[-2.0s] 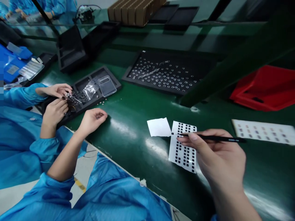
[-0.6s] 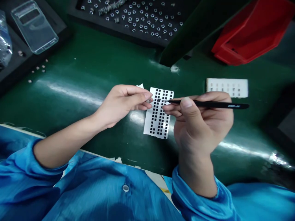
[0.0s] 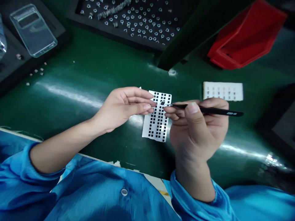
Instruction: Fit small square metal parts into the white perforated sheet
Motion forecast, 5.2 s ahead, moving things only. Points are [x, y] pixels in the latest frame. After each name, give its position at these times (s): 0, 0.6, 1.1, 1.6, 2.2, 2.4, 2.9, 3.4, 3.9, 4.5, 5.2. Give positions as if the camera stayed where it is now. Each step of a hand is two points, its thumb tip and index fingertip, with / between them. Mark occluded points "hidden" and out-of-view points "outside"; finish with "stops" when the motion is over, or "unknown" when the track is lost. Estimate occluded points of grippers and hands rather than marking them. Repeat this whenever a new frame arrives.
black tweezers: [205, 110] [211, 109] [200, 109] [201, 110] [195, 108] [187, 106] [184, 106] [184, 106] [183, 106] [184, 106] [186, 108]
small black square sticker: [162, 103] [164, 104] [156, 102] [157, 103] [153, 104] [149, 107] stops
left hand: [156, 106]/[153, 99] [159, 105]/[154, 100] [145, 95]/[150, 93] [152, 101]/[150, 97] [147, 102]/[151, 100] [148, 104]/[152, 102] [148, 104]/[152, 102] [148, 105]/[153, 102] [149, 105]/[154, 103] [148, 107]/[155, 105] [147, 107]/[154, 105]
right hand: [185, 101]/[202, 104] [193, 103]/[204, 106] [180, 101]/[193, 104] [180, 103]/[194, 105] [174, 102]/[186, 104] [167, 103]/[180, 103] [165, 104]/[177, 103] [166, 105]/[178, 103] [164, 105]/[176, 102] [166, 105]/[178, 102] [165, 106]/[179, 104]

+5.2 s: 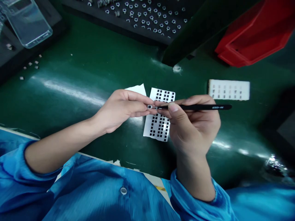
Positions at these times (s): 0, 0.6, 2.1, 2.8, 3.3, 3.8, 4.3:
left hand: [150, 106]/[157, 103] [150, 106]/[156, 104] [150, 109]/[158, 109] [149, 108]/[159, 109] [149, 107]/[158, 109] [151, 108]/[157, 109] [153, 110]/[155, 108]

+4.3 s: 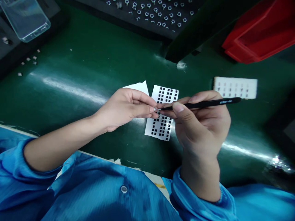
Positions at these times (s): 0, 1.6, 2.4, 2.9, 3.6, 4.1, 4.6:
black tweezers: [199, 105] [200, 98] [193, 103] [193, 102] [188, 102] [260, 100] [248, 101]
right hand: [173, 105]/[190, 101] [186, 100]/[191, 97] [184, 105]/[189, 104] [185, 106]/[189, 103] [181, 105]/[181, 98] [254, 86]/[238, 93] [228, 93]/[240, 95]

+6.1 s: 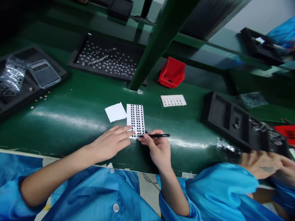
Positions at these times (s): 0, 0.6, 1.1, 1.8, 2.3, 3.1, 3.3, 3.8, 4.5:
black tweezers: [153, 136] [156, 136] [163, 106] [154, 109] [152, 111] [148, 111] [149, 112] [147, 112] [145, 112]
small black square sticker: hidden hidden [137, 109] [134, 114] [129, 112] [127, 113] stops
left hand: [124, 141]/[130, 145] [125, 140]/[131, 142] [132, 121]/[129, 118] [129, 120]/[129, 117] [127, 115]/[125, 113] [126, 113]/[125, 109] [126, 114]/[125, 110] [128, 116]/[124, 113] [123, 108]/[124, 110]
right hand: [144, 133]/[150, 134] [146, 133]/[152, 134] [151, 104]/[161, 104] [145, 108]/[153, 108] [141, 110]/[150, 111] [137, 110]/[145, 111] [138, 110]/[146, 111] [136, 111]/[144, 111] [135, 110]/[142, 111]

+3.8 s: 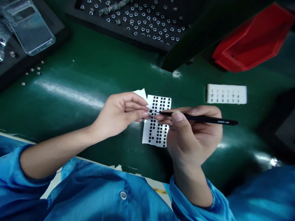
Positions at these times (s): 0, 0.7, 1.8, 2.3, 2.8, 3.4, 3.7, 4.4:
black tweezers: [197, 118] [190, 114] [183, 113] [183, 114] [183, 114] [193, 113] [185, 110] [189, 111]
small square metal part: [149, 114] [148, 110] [145, 110] [145, 110] [144, 110] hidden hidden hidden
small black square sticker: [151, 111] [149, 109] [145, 110] [145, 110] [145, 110] hidden hidden hidden
left hand: [154, 115]/[147, 107] [146, 99]/[147, 102] [143, 99]/[144, 101] [144, 97]/[145, 101] [146, 95]/[145, 100] [146, 103]/[143, 96] [133, 78]/[118, 76] unknown
right hand: [174, 111]/[190, 114] [168, 108]/[183, 110] [163, 110]/[178, 110] [163, 110]/[177, 110] [162, 109]/[177, 111] [171, 108]/[182, 110] [170, 105]/[172, 107] [179, 110]/[181, 109]

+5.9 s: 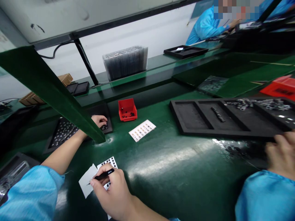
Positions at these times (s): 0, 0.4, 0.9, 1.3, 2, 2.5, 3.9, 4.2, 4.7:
black tweezers: [101, 176] [103, 175] [108, 177] [108, 179] [118, 180] [123, 185] [116, 155] [115, 156] [114, 156]
left hand: [107, 123]/[107, 122] [98, 121]/[97, 120] [5, 218]/[8, 218] unknown
right hand: [92, 181]/[95, 179] [94, 179]/[97, 177] [93, 182]/[102, 178] [92, 186]/[104, 177] [105, 183]/[118, 175] [110, 190]/[124, 182] [108, 160]/[115, 155] [106, 160]/[115, 155] [105, 161]/[115, 153]

